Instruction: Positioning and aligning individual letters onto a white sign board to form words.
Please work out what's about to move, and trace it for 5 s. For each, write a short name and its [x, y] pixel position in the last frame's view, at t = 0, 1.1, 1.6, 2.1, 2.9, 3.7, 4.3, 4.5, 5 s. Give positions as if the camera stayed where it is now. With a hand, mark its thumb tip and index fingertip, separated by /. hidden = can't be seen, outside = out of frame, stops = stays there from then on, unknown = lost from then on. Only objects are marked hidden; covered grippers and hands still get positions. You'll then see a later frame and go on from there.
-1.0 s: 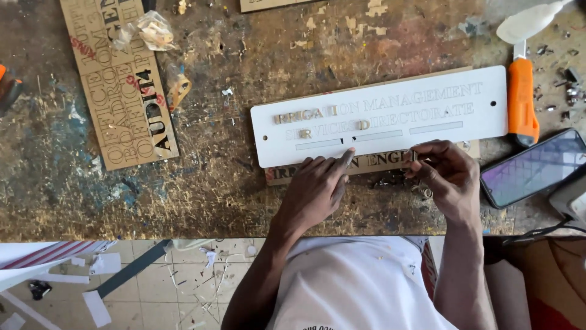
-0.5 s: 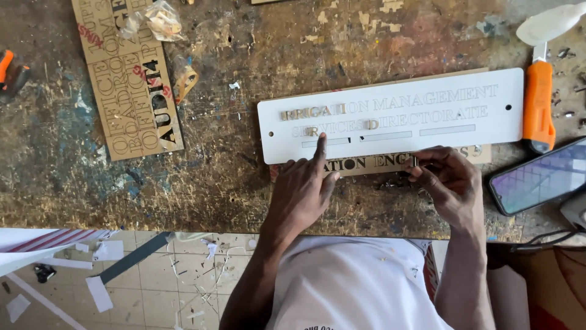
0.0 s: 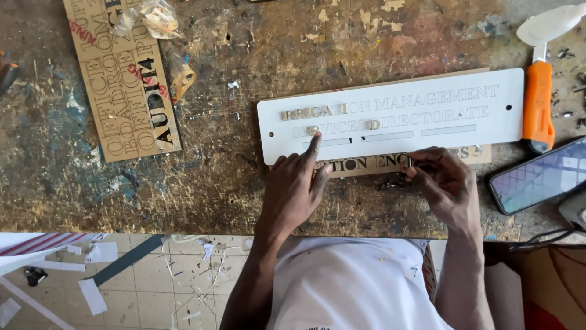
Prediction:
left hand: [329, 168]/[317, 134] [328, 165]/[316, 129] [327, 164]/[316, 127] [327, 162]/[317, 127] [325, 161]/[316, 126] [326, 161]/[316, 126] [327, 161]/[317, 126] [327, 160]/[317, 126] [326, 160]/[322, 121]

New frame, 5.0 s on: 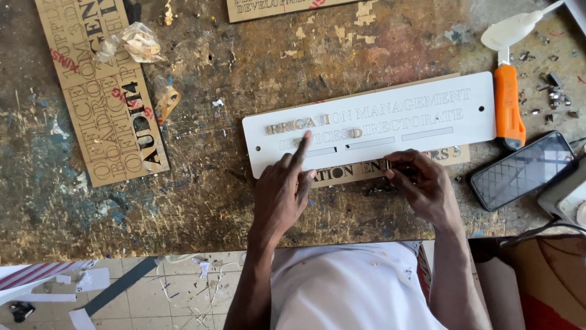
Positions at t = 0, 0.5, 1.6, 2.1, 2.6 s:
left hand: [312, 170]/[306, 133] [316, 176]/[320, 152] [315, 173]/[305, 135] [317, 173]/[315, 148] [315, 173]/[314, 150]

